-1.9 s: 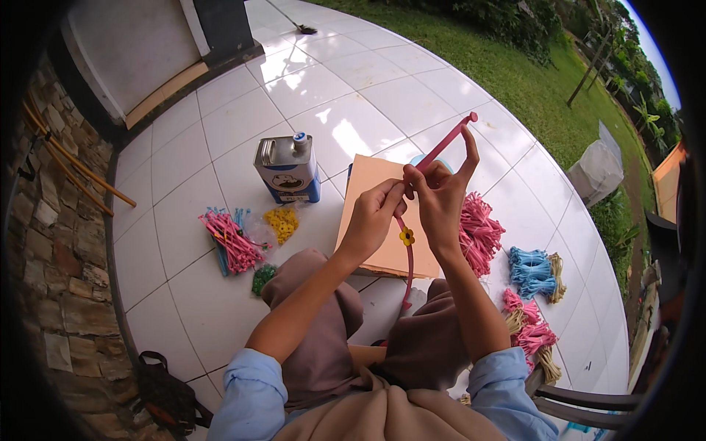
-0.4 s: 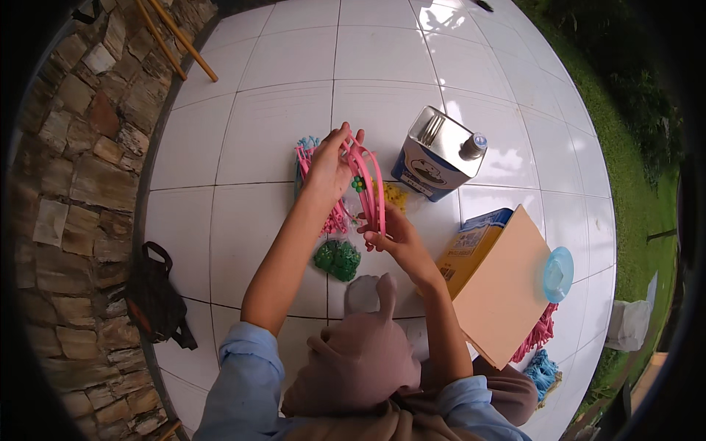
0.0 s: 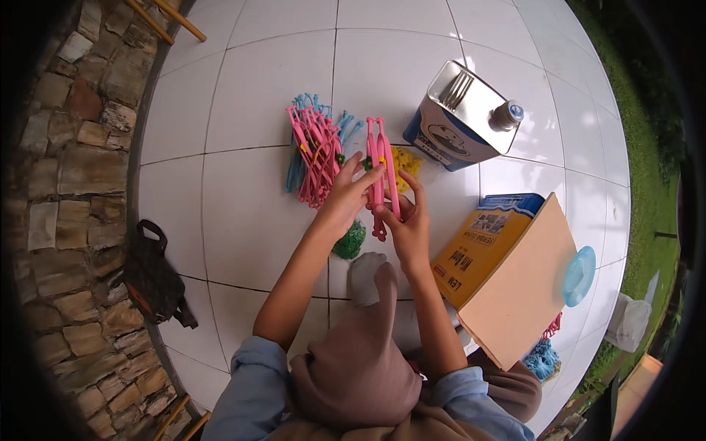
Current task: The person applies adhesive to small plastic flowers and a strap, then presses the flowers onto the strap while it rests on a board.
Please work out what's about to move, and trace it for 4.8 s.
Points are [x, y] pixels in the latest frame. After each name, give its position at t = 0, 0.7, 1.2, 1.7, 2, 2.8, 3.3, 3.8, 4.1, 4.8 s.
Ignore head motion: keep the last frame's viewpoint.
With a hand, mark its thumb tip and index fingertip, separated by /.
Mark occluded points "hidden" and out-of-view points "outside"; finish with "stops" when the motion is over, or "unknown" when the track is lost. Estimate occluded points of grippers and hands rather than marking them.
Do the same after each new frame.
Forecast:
pink straps decorated with flowers: [381, 171] [372, 146] [356, 172] [354, 179] [351, 169] [323, 137] [324, 154] stops
left hand: [374, 163]/[369, 150] [363, 165]/[357, 131] [354, 186]/[347, 163] [347, 206]/[343, 181] [342, 203]/[337, 179] [334, 163]/[321, 136] [402, 170]/[407, 155] [559, 350]/[561, 344] [534, 326]/[536, 320] [547, 342]/[549, 323]
right hand: [383, 204]/[395, 177] [379, 194]/[395, 158] [350, 209]/[364, 164] [361, 198]/[367, 178] [352, 198]/[369, 168] [341, 166]/[354, 137] [411, 246]/[414, 230] [597, 358]/[592, 362] [546, 332]/[538, 332] [541, 341]/[561, 350]

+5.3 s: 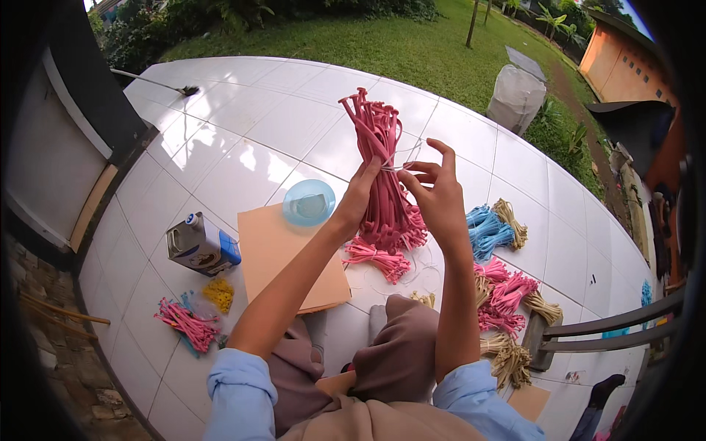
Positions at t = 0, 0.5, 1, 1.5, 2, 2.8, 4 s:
large bundle of pink straps: [382, 171] [329, 198] [344, 204] [362, 210] [360, 209] [374, 207] [367, 204]
thin white string: [399, 166] [349, 197] [353, 210] [365, 208] [372, 219] [390, 210] [374, 205]
left hand: [374, 157]/[392, 167] [324, 180]/[329, 177] [337, 180]/[336, 189] [345, 169]/[375, 198] [358, 179]/[371, 190] [372, 183]/[362, 175] [376, 179]/[351, 178]
right hand: [402, 174]/[426, 145] [386, 187]/[405, 161] [354, 202]/[356, 184] [407, 178]/[402, 184] [383, 203]/[384, 204] [414, 183]/[414, 196] [393, 204]/[394, 194]

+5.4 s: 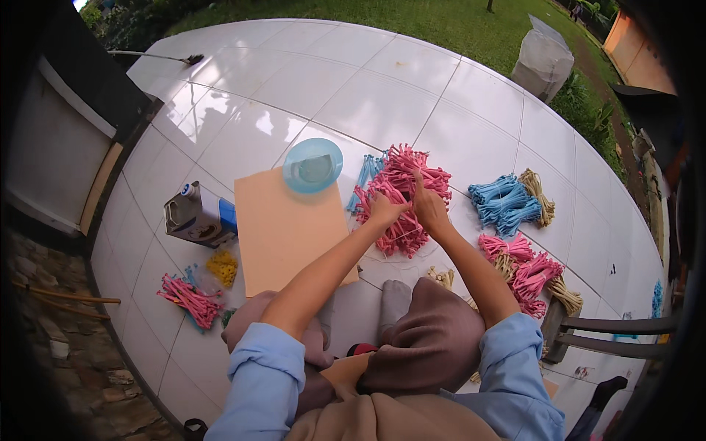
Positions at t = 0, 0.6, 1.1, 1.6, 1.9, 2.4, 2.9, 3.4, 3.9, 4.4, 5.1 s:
plain pink sandal strap: hidden [425, 148] [426, 143] [468, 127] [487, 147] [499, 143] [415, 128] [286, 138] [257, 188] [242, 171] [243, 197]
left hand: [406, 205]/[376, 191] [424, 155]/[421, 132] [413, 145]/[410, 129] [427, 189]/[413, 161] [449, 188]/[451, 185] [424, 155]/[434, 145] [405, 131]/[397, 120] [261, 144]/[270, 129] [268, 192]/[266, 178] [249, 182]/[233, 176] [236, 177]/[270, 197]
right hand: [415, 194]/[418, 168] [428, 139]/[443, 112] [430, 139]/[434, 122] [499, 112]/[464, 96] [526, 127]/[483, 122] [511, 120]/[488, 143] [405, 131]/[412, 131] [354, 150]/[354, 105] [294, 167]/[272, 107] [285, 114]/[349, 45] [290, 124]/[359, 49]

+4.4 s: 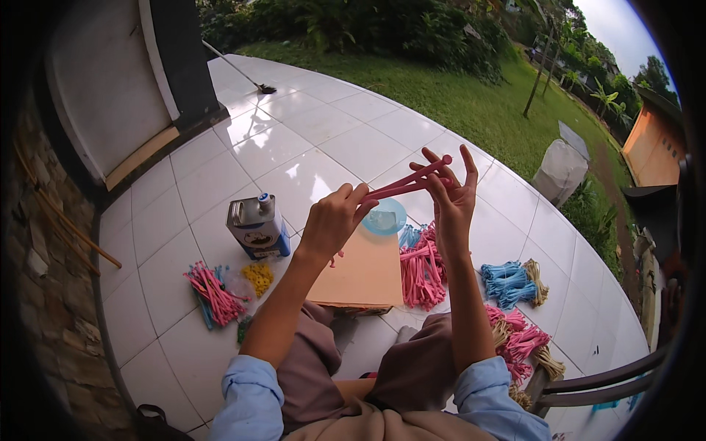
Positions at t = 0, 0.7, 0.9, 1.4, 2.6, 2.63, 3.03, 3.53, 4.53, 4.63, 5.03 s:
plain pink sandal strap: [377, 194] [374, 210] [392, 226] [380, 222] [387, 252] stops
left hand: [371, 204]/[360, 196] [373, 196]/[377, 220] [396, 225]/[388, 240] [381, 199]/[390, 211] [364, 259]/[373, 252] [363, 260]/[372, 252] stops
right hand: [433, 172]/[459, 147] [438, 178]/[464, 152] [423, 181]/[446, 152] [402, 194]/[408, 174] [404, 262]/[402, 237] [404, 262]/[402, 237] [399, 265]/[402, 241] [393, 277]/[409, 253] [393, 272]/[405, 257] [394, 272]/[403, 259] [396, 271]/[398, 257]

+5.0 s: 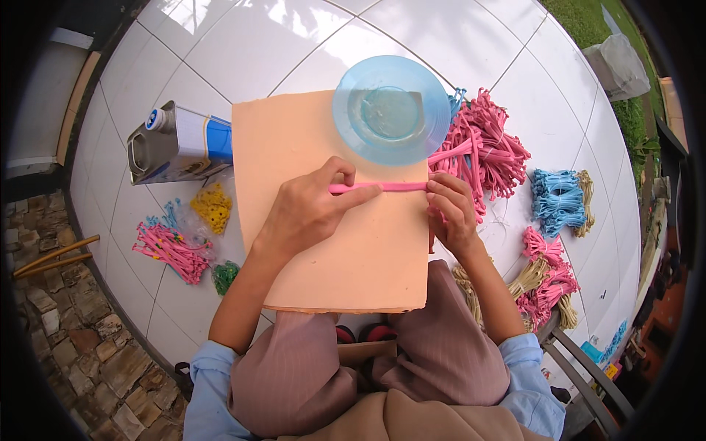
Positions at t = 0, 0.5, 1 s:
right hand: [421, 206]/[428, 193] [424, 202]/[424, 179] [409, 181]/[388, 115]

